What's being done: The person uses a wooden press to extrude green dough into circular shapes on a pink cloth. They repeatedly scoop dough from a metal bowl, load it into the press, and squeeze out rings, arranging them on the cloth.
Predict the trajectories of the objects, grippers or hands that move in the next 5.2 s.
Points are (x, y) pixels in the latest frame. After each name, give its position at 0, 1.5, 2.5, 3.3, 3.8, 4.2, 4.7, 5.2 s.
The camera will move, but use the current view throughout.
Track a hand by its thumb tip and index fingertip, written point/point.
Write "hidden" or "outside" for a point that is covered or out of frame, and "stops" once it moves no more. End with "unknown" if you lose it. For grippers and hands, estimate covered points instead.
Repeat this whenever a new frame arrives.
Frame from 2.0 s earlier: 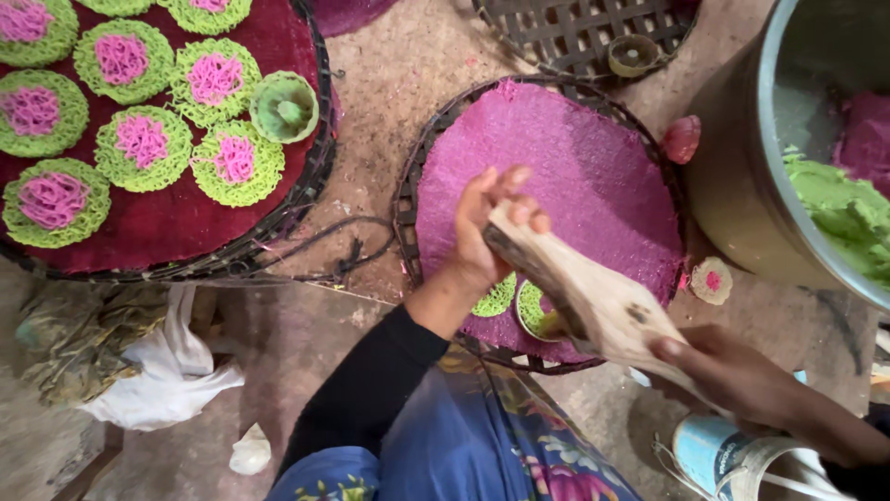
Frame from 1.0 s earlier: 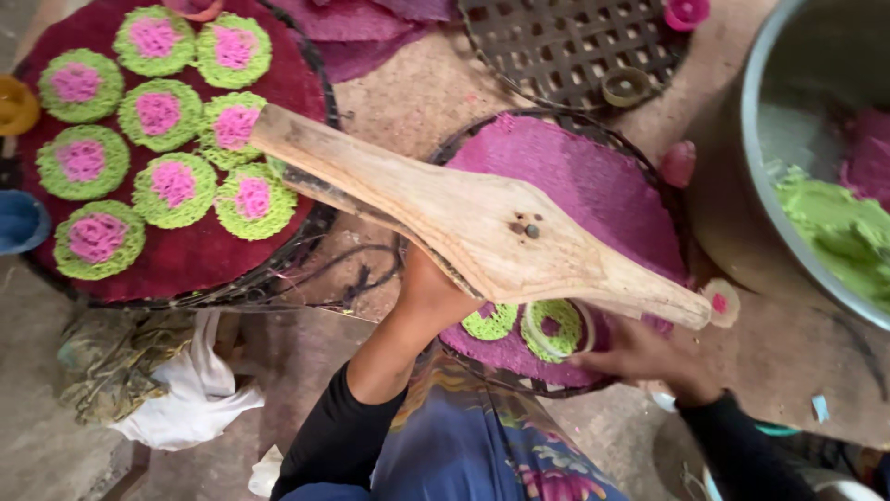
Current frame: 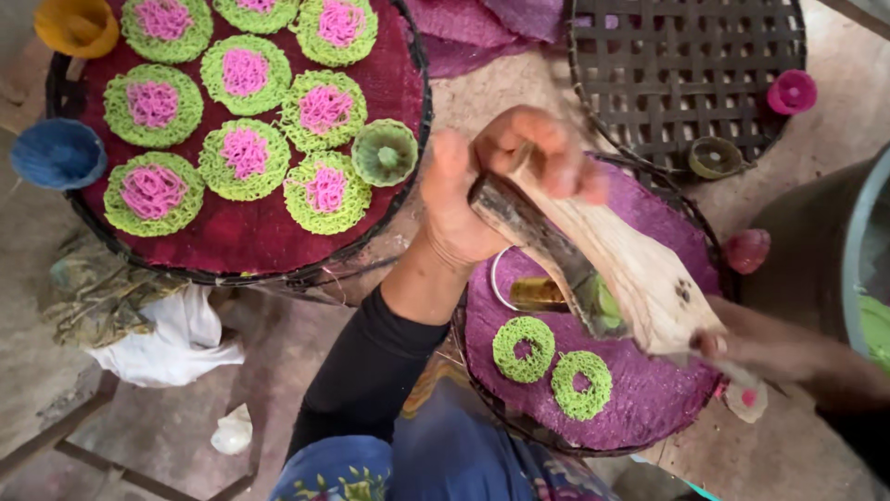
wooden press handle with white plunger: (647, 285) (558, 275) (505, 262) (508, 266) (505, 260) (520, 268) (598, 346) outside
wooden press handle with brass barrel: (584, 292) (523, 291) (455, 291) (459, 294) (438, 269) (504, 337) (592, 428) outside
left hand: (441, 140)/(539, 152) (418, 168)/(427, 203) (517, 282)/(503, 241) (521, 289)/(507, 246) (526, 289)/(510, 239) (543, 297)/(523, 244) (614, 365)/(623, 318) (692, 473)/(704, 453)
right hand: (715, 342)/(667, 316) (589, 288)/(613, 314) (495, 291)/(478, 258) (504, 279)/(497, 250) (506, 309)/(510, 273) (548, 314)/(552, 276) (847, 437)/(860, 382) outside

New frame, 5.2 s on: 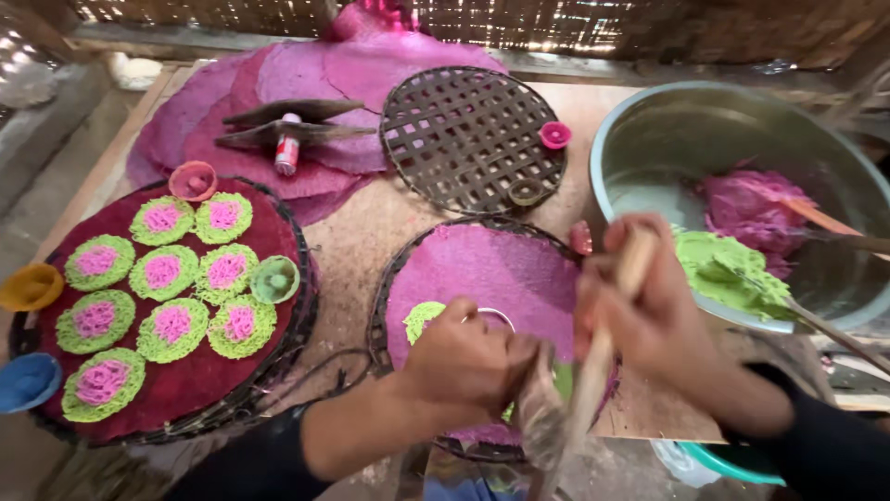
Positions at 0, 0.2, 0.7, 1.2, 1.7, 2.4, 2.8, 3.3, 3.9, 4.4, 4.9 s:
wooden press handle with white plunger: (595, 369) (650, 443) (507, 263) (568, 194) (523, 223) (555, 206) (516, 213) (473, 196) (508, 189) (492, 202) (559, 313)
wooden press handle with brass barrel: (542, 404) (505, 401) (421, 377) (606, 311) (583, 322) (610, 273) (586, 262) (515, 223) (545, 245) (513, 286) (417, 260)
wooden spatula coated in green dough: (814, 323) (814, 323) (814, 323) (811, 256) (778, 254) (788, 320) (687, 271) (702, 269) (625, 252) (699, 289) (804, 300)
left hand: (523, 365)/(515, 344) (492, 423)/(489, 391) (472, 379)/(463, 337) (584, 297)/(594, 254) (528, 308)/(531, 278) (602, 249)/(584, 226) (588, 256)/(583, 238) (546, 215)/(529, 206) (552, 214)/(517, 211) (538, 236)/(497, 212) (454, 272)/(466, 249)
right hand: (595, 296)/(614, 252) (628, 419)/(643, 368) (640, 269)/(646, 234) (832, 273)/(805, 255) (782, 267)/(768, 268) (851, 332)/(834, 319) (699, 290)/(683, 275) (735, 325)/(734, 282) (651, 301)/(648, 278) (730, 336)/(722, 321) (613, 296)/(568, 312)

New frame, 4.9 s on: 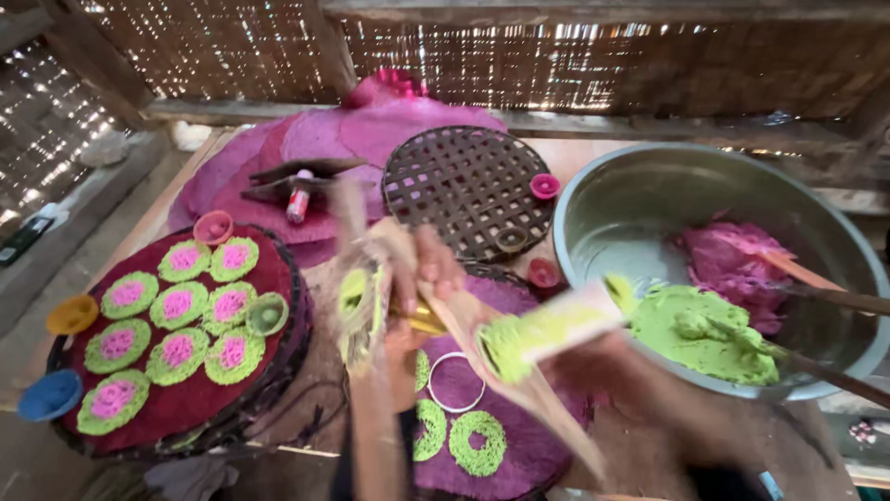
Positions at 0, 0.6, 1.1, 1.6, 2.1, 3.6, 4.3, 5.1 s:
wooden press handle with white plunger: (498, 355) (642, 351) (569, 404) (402, 361) (539, 382) (654, 358) (513, 330) (515, 338)
wooden press handle with brass barrel: (362, 299) (466, 372) (526, 409) (505, 397) (485, 385) (598, 351) (480, 354) (492, 363)
left hand: (394, 312)/(411, 291) (489, 383)/(466, 343) (547, 407)/(529, 381) (515, 363)/(495, 341) (496, 386)/(470, 371) (430, 334)/(400, 297) (352, 290)/(392, 264) (386, 294)/(398, 295)
right hand: (580, 343)/(540, 360) (621, 343)/(606, 335) (599, 441)/(623, 374) (723, 344)/(727, 318) outside/(560, 420) (693, 454)/(667, 425) (588, 340)/(571, 341) (574, 353)/(595, 350)

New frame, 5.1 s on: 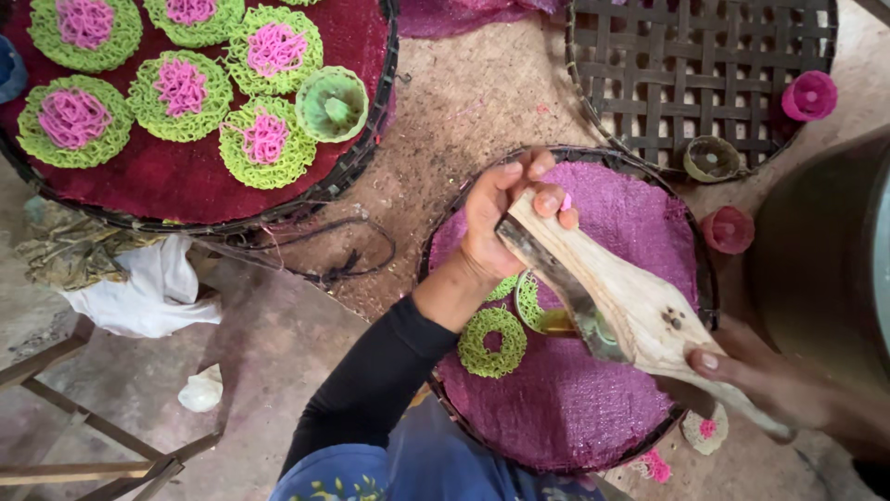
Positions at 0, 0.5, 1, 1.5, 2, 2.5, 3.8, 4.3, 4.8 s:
wooden press handle with white plunger: (642, 313) (606, 298) (694, 320) (533, 355) (470, 326) (468, 329) outside (588, 483) (577, 453)
wooden press handle with brass barrel: (591, 320) (556, 300) (624, 301) hidden hidden hidden (552, 492) (541, 480) (564, 466)
thin white ring mold: (547, 299) (547, 299) (547, 299) (556, 303) (565, 307) (575, 311) (517, 466) stops
left hand: (515, 168)/(530, 179) (482, 133)/(496, 148) (494, 155)/(595, 159) (535, 377)/(508, 304) (491, 365)/(457, 282) (499, 370)/(466, 296) (486, 345)/(505, 378) (493, 321)/(488, 352) (484, 296)/(467, 335)
right hand: (690, 354)/(699, 344) (636, 341)/(640, 347) (715, 384)/(697, 380) (501, 336)/(516, 279) (535, 351)/(549, 296) (566, 337)/(595, 279) outside outside (597, 487)/outside

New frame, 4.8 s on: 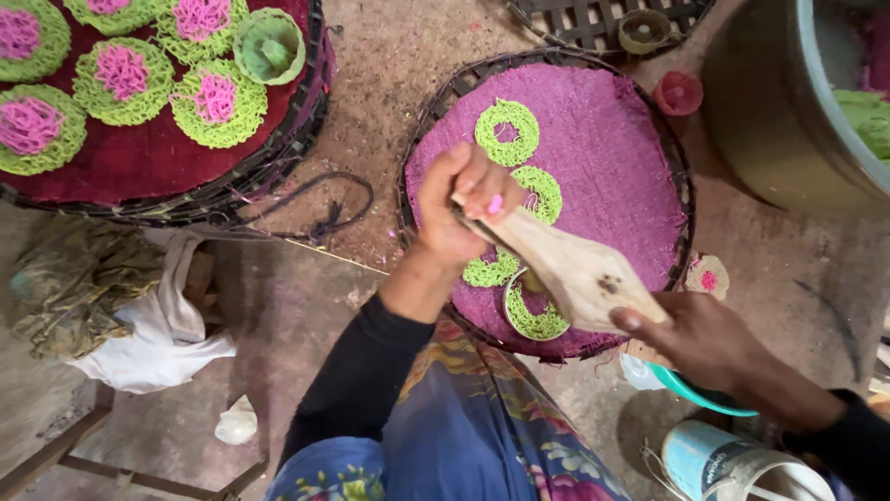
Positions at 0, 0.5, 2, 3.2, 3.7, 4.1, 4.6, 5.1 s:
wooden press handle with white plunger: (587, 278) (644, 287) (553, 224) (538, 212) (581, 293) (774, 298) outside (716, 54)
wooden press handle with brass barrel: (582, 308) (597, 301) (488, 234) (473, 213) (579, 247) (694, 285) (739, 294) (658, 290)
thin white ring mold: (538, 302) (538, 302) (537, 307) (564, 306) hidden hidden hidden (590, 254)
left hand: (458, 146)/(455, 193) (534, 219)/(560, 179) (565, 262)/(564, 223) (559, 259)/(549, 209) (625, 323)/(630, 265) (695, 298)/(740, 241) (771, 342)/(795, 259) (734, 199)/(751, 134)
right hand: (616, 314)/(645, 335) (688, 330)/(705, 369) (526, 335)/(524, 298) (554, 327)/(580, 254) (831, 314)/(801, 238) outside/(873, 83) (744, 337)/(768, 311) outside

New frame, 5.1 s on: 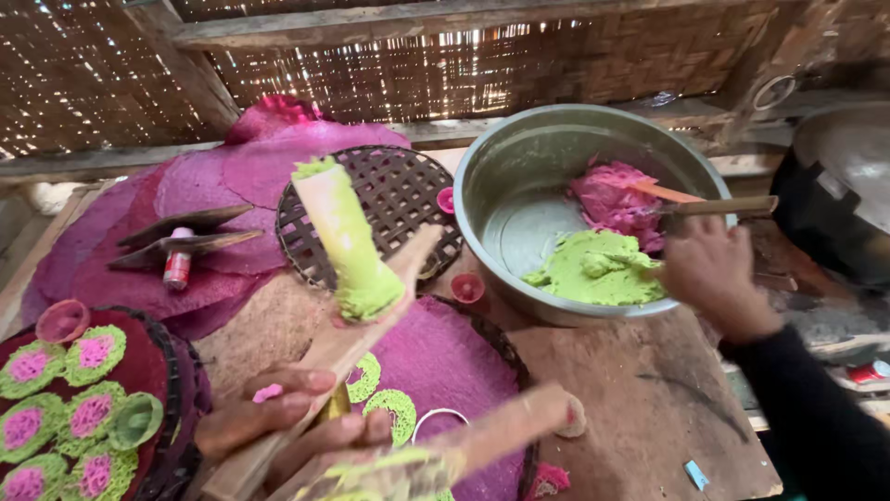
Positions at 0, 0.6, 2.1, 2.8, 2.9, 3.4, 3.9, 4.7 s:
wooden press handle with white plunger: (355, 323) (376, 265) (313, 306) (337, 303) (350, 305) (369, 328) (416, 353) (412, 462)
wooden press handle with brass barrel: (389, 473) (438, 293) (364, 310) (400, 329) (412, 350) (392, 480) outside (206, 413)
wooden spatula coated in green dough: (659, 271) (688, 249) (462, 390) (495, 382) (499, 363) (642, 333) (543, 299) (569, 365)
left hand: (415, 388)/(405, 348) (436, 284)/(413, 273) (378, 307)/(338, 292) (402, 314)/(343, 307) (406, 316)/(351, 308) (413, 435)/(415, 421) (444, 479)/(448, 463) (302, 435)/(286, 370)
right hand: (643, 279)/(684, 258) (716, 290)/(700, 272) (515, 433)/(503, 390) (545, 418)/(528, 384) (538, 406)/(529, 366) (677, 361)/(660, 326) (601, 290)/(564, 266) (632, 327)/(583, 311)

